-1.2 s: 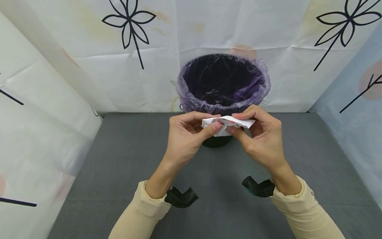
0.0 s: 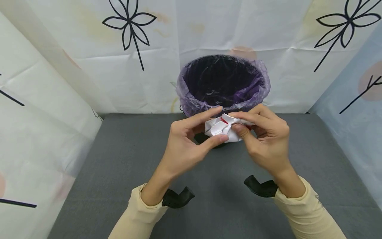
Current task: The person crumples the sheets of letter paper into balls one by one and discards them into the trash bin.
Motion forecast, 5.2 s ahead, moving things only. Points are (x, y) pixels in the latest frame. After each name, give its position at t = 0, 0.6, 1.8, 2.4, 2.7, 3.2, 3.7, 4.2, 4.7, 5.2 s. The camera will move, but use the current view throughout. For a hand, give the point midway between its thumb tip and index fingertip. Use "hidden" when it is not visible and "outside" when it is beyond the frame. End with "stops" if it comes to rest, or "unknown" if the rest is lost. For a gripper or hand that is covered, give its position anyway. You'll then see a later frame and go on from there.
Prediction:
white sheet of letter paper with red marks: (225, 127) (228, 131) (223, 132) (220, 127) (223, 129) (224, 144) (226, 125) (225, 125) (231, 122) (234, 122)
left hand: (223, 125) (226, 132) (218, 128) (218, 122) (215, 124) (223, 142) (223, 129) (223, 126) (226, 122) (230, 124)
right hand: (231, 122) (231, 125) (232, 133) (223, 130) (230, 131) (228, 141) (232, 119) (229, 124) (231, 124) (237, 122)

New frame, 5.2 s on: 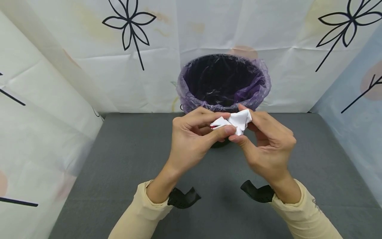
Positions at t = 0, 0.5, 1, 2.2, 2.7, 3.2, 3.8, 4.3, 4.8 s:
white sheet of letter paper with red marks: (233, 122) (232, 127) (225, 131) (225, 125) (227, 84) (231, 43) (228, 48) (231, 48) hidden
left hand: (229, 124) (227, 132) (224, 132) (223, 125) (220, 86) (228, 48) (222, 50) (227, 50) unknown
right hand: (237, 122) (236, 125) (228, 130) (228, 126) (228, 87) (231, 48) (227, 47) (232, 56) unknown

